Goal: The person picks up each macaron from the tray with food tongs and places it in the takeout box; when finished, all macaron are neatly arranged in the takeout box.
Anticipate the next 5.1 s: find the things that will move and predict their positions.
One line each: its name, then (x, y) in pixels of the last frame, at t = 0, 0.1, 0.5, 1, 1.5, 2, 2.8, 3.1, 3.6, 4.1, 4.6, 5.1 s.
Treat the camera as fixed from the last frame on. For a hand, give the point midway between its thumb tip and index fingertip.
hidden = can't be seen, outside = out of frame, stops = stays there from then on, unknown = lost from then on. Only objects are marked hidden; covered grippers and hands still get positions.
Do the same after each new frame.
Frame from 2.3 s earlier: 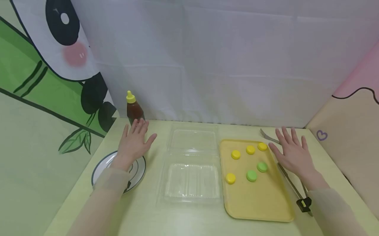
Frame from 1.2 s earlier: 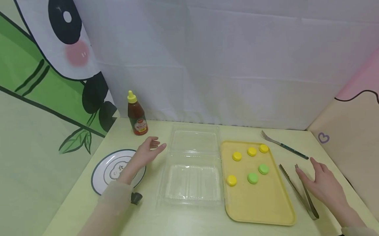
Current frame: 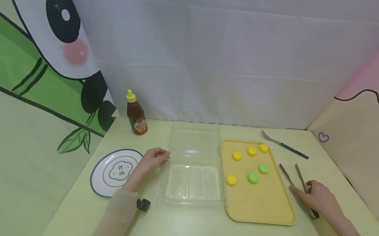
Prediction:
metal food tongs: (301, 190) (301, 190) (301, 190) (301, 190) (302, 184) (305, 176) (306, 161) (303, 157) (296, 157) (291, 157) (287, 158) (284, 158)
right hand: (294, 185) (293, 186) (292, 186) (291, 185) (294, 179) (296, 173) (297, 162) (293, 158) (285, 158) (280, 159) (275, 159) (273, 159)

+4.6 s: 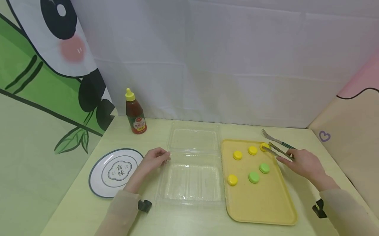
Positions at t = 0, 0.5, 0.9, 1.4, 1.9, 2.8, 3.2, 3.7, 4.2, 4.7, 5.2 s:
metal food tongs: (288, 157) (286, 158) (286, 158) (286, 157) (285, 155) (268, 148) (252, 148) (237, 151) (224, 158) (215, 163) (208, 168)
yellow macaron: (265, 147) (265, 147) (264, 147) (264, 147) (263, 145) (242, 138) (228, 140) (210, 145) (198, 152) (189, 159) (182, 166)
right hand: (276, 159) (274, 158) (273, 158) (274, 159) (275, 158) (258, 152) (243, 153) (229, 158) (216, 163) (208, 168) (201, 173)

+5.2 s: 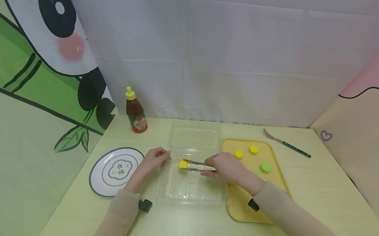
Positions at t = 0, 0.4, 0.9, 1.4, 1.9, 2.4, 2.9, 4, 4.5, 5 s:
metal food tongs: (209, 168) (205, 169) (204, 170) (204, 170) (203, 171) (205, 170) (213, 165) (247, 150) (259, 148) (269, 149)
right hand: (201, 172) (197, 174) (196, 175) (195, 175) (195, 174) (196, 173) (203, 167) (235, 153) (247, 150) (255, 150)

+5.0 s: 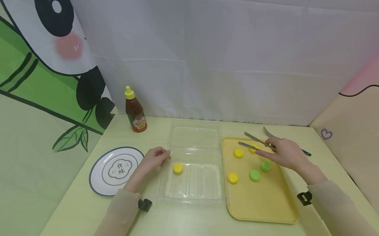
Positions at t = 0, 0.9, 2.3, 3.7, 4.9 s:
metal food tongs: (269, 147) (274, 151) (275, 155) (276, 156) (272, 153)
right hand: (255, 149) (261, 152) (264, 158) (264, 158) (259, 155)

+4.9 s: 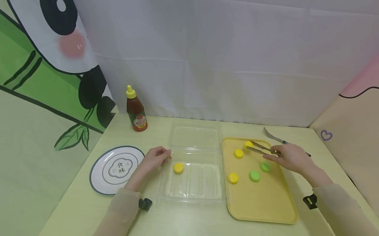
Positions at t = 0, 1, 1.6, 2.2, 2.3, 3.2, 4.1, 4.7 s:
metal food tongs: (273, 153) (258, 151) (246, 153) (234, 158) (232, 159) (216, 171) (208, 180) (204, 183)
yellow macaron: (249, 145) (232, 145) (220, 148) (207, 154) (206, 155) (190, 169) (181, 181) (178, 185)
right hand: (260, 155) (246, 154) (235, 157) (225, 163) (223, 164) (212, 175) (202, 184) (198, 187)

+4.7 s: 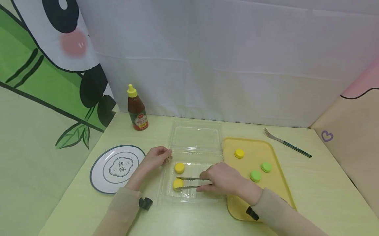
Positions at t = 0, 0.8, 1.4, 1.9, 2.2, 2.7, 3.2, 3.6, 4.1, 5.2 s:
metal food tongs: (204, 182) (203, 182) (204, 182) (204, 182) (206, 180) (211, 177) (221, 172) (233, 168) (249, 165) (281, 167)
right hand: (199, 187) (198, 188) (197, 188) (196, 187) (198, 186) (204, 182) (213, 177) (224, 173) (239, 168) (269, 169)

